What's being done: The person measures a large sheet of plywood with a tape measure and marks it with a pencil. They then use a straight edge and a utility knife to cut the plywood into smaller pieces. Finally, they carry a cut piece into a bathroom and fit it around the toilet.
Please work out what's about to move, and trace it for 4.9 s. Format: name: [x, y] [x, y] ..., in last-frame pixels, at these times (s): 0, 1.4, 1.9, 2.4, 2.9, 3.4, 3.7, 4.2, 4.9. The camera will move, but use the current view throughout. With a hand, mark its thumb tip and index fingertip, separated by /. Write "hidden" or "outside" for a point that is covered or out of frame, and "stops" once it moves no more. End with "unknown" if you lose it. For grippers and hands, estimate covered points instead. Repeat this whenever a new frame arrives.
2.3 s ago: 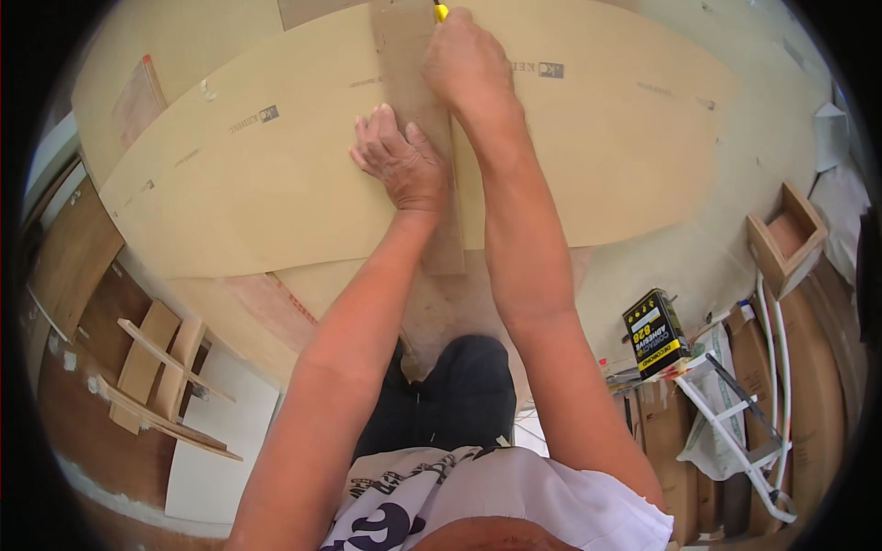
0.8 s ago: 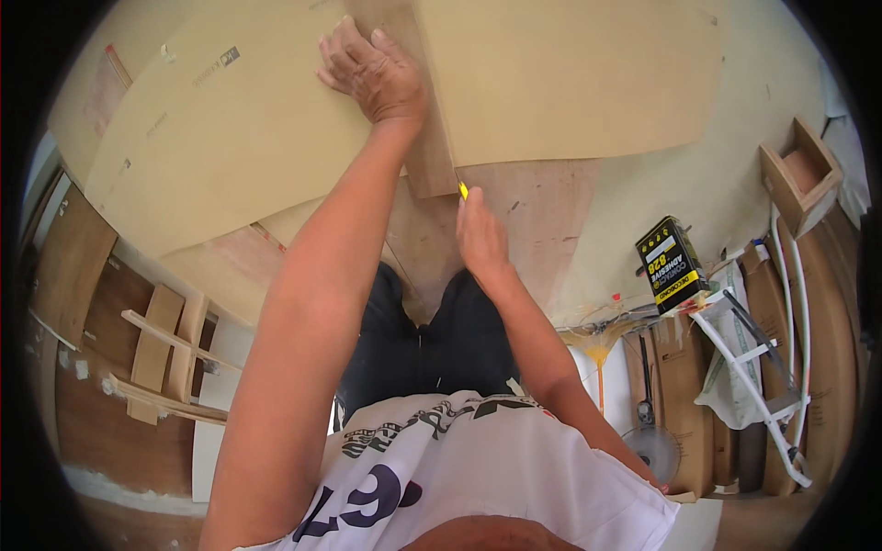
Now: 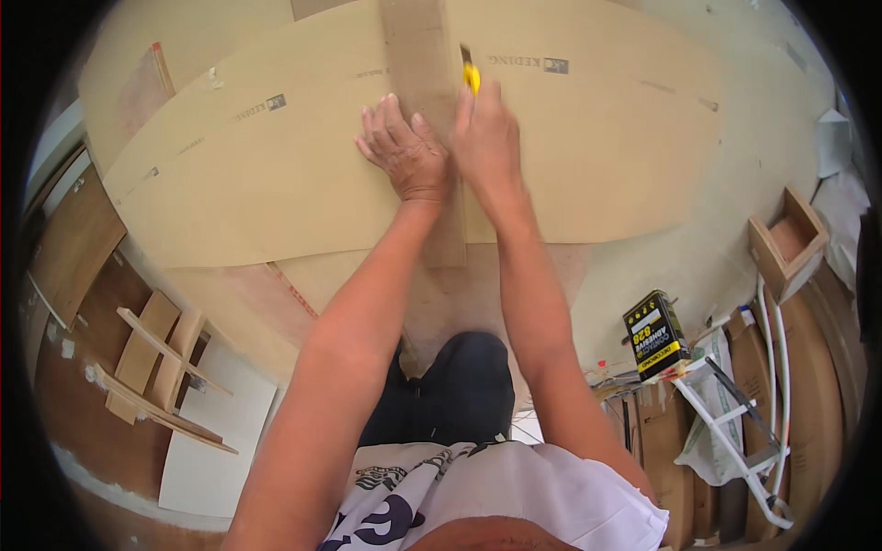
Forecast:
yellow utility knife: [471, 79] [451, 56] [466, 207] [471, 264] [470, 45] [452, 16] [456, 14] [460, 88] [464, 183]
right hand: [466, 96]/[478, 102] [448, 82]/[465, 83] [464, 223]/[474, 222] [470, 280]/[479, 282] [463, 67]/[476, 72] [453, 23]/[464, 28] [455, 22]/[465, 28] [450, 24]/[461, 26] [462, 201]/[472, 201]

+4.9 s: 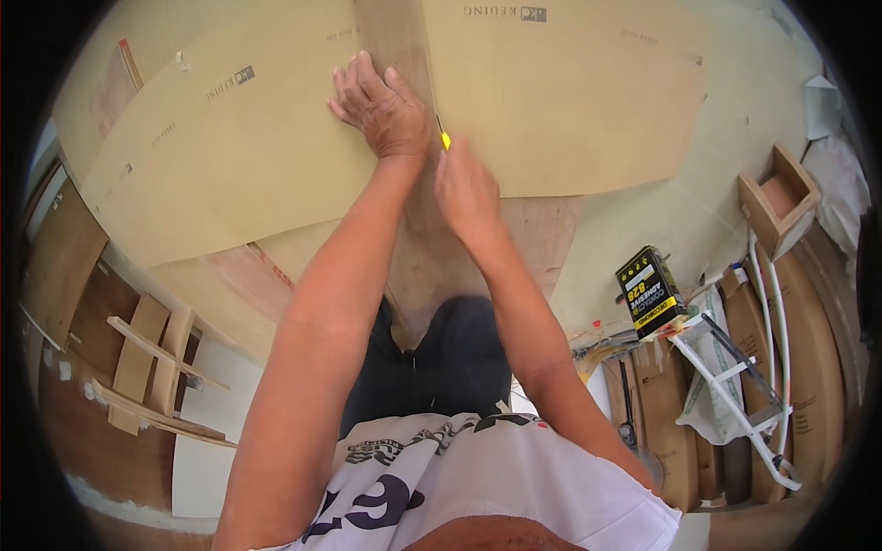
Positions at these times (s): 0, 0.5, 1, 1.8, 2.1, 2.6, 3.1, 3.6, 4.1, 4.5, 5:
yellow utility knife: [445, 141] [458, 228] outside outside outside [479, 127] [618, 205] [660, 308] [606, 448] [563, 499] [450, 543]
cut plywood panel: [568, 85] [568, 85] [568, 85] [568, 85] [568, 85] [568, 85] [570, 82] [585, 154] [556, 370] [492, 474] [374, 478]
left hand: [397, 73]/[366, 55] [399, 68]/[364, 52] [398, 76]/[365, 55] [396, 80]/[365, 60] [396, 79]/[365, 60] [394, 81]/[363, 60] [395, 76]/[362, 57] [400, 59]/[367, 42] [394, 220]/[390, 187] [414, 400]/[404, 407] [349, 410]/[343, 394]
right hand: [444, 158]/[454, 158] [457, 239]/[465, 243] [431, 12]/[444, 18] outside [421, 32]/[437, 26] [478, 144]/[489, 145] [631, 183]/[628, 188] [670, 283]/[669, 272] [623, 441]/[637, 422] [571, 501]/[583, 486] outside/[450, 538]

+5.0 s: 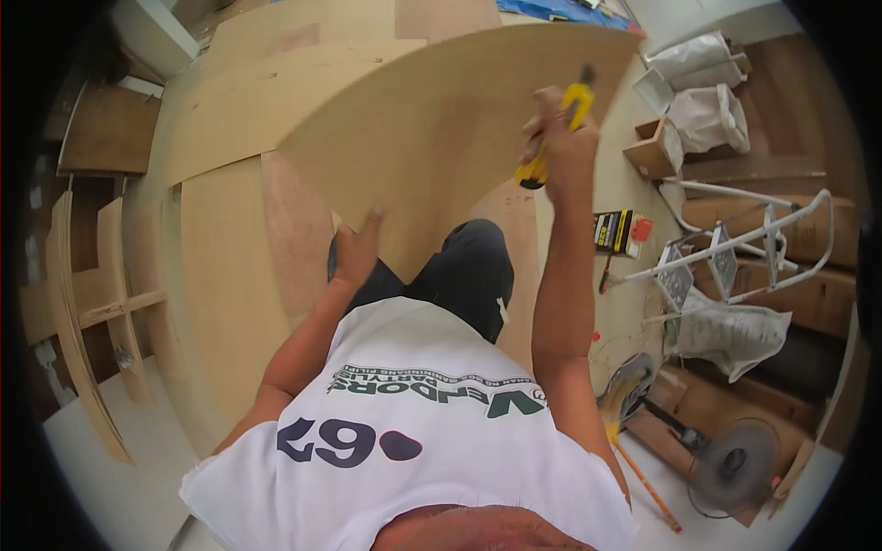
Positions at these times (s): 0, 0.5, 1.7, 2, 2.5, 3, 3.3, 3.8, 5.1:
yellow utility knife: [555, 134] [508, 316] [484, 392] [503, 386] stops
cut plywood panel: [441, 138] [400, 174] [390, 156] [383, 109] [456, 177] [468, 183] [491, 219] [644, 378] outside
left hand: [383, 216]/[379, 205] [350, 206]/[347, 208] [334, 167]/[337, 157] [365, 83]/[366, 80] [436, 147]/[420, 141] [458, 137]/[443, 136] [540, 204]/[527, 192] [688, 376]/[680, 372] outside
right hand: [560, 102]/[543, 110] [499, 295]/[497, 299] [473, 380]/[472, 381] [451, 362]/[463, 383] [455, 344]/[469, 386] [448, 368]/[448, 376] [293, 448]/[290, 450] [143, 414]/[142, 401] unknown

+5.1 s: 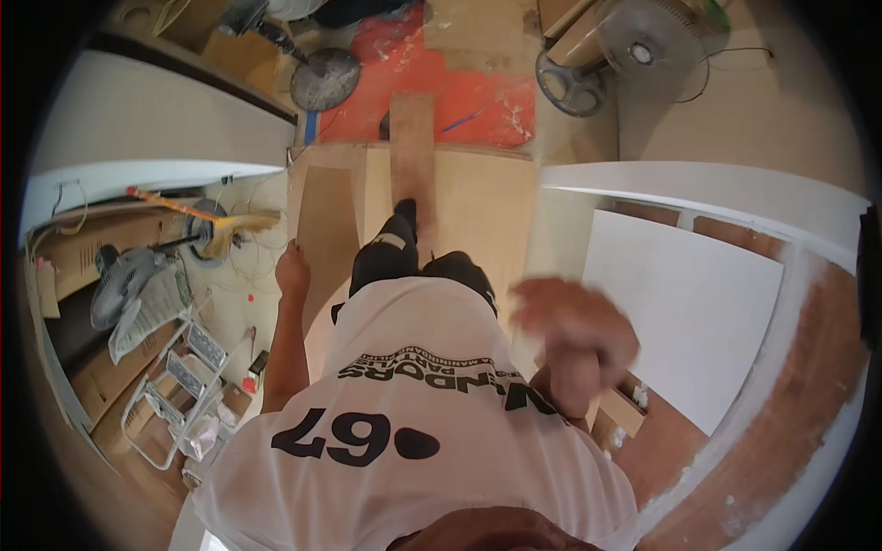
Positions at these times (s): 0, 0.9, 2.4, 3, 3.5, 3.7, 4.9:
cut plywood panel: [325, 234] [387, 89] outside outside [196, 3] [176, 10] [128, 22]
left hand: [299, 246]/[297, 241] [362, 101]/[354, 101] outside outside [179, 16]/[177, 22] [161, 25]/[159, 31] [105, 63]/[106, 66]
right hand: [561, 353]/[537, 324] [558, 53]/[546, 42] outside outside outside outside outside

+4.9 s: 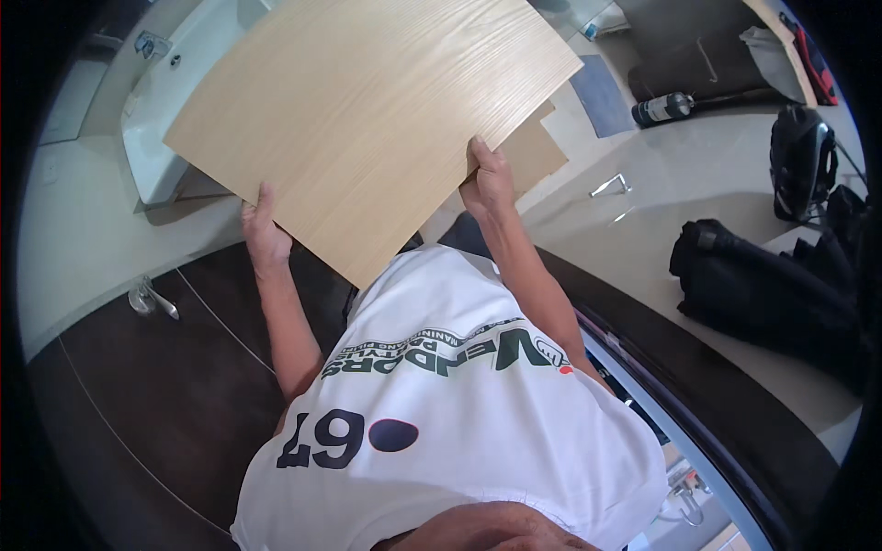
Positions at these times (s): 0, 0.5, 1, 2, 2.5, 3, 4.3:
cut plywood panel: [375, 117] [370, 15] outside outside [342, 82] [357, 72] [326, 68]
left hand: [264, 185]/[267, 168] [306, 126]/[304, 111] [379, 74]/[366, 64] [249, 154]/[229, 177] [290, 213]/[281, 216] [389, 139]/[379, 144] [347, 70]/[341, 75]
right hand: [477, 137]/[465, 125] [480, 34]/[472, 33] outside outside outside/[395, 3] [350, 48]/[347, 51] [337, 66]/[335, 68]

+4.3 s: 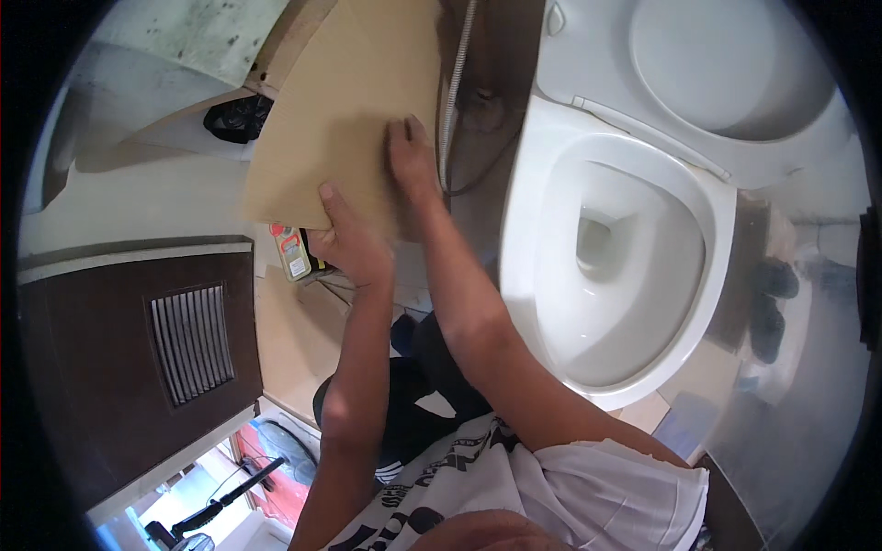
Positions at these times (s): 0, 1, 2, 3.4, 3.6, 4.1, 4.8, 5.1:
cut plywood panel: [356, 117] [360, 71] [354, 59] [354, 56] [343, 65] [333, 85] [317, 99] [361, 91]
left hand: [331, 180]/[331, 171] [327, 117]/[316, 123] [331, 93]/[314, 110] [304, 59]/[291, 66] [302, 62]/[287, 76] [291, 74]/[261, 79] [287, 73]/[252, 82] [305, 68]/[288, 73]
right hand: [405, 122]/[416, 119] [365, 5]/outside outside outside [428, 36]/[444, 26] [452, 61]/[468, 57] [453, 78]/[467, 77] [432, 103]/[443, 102]

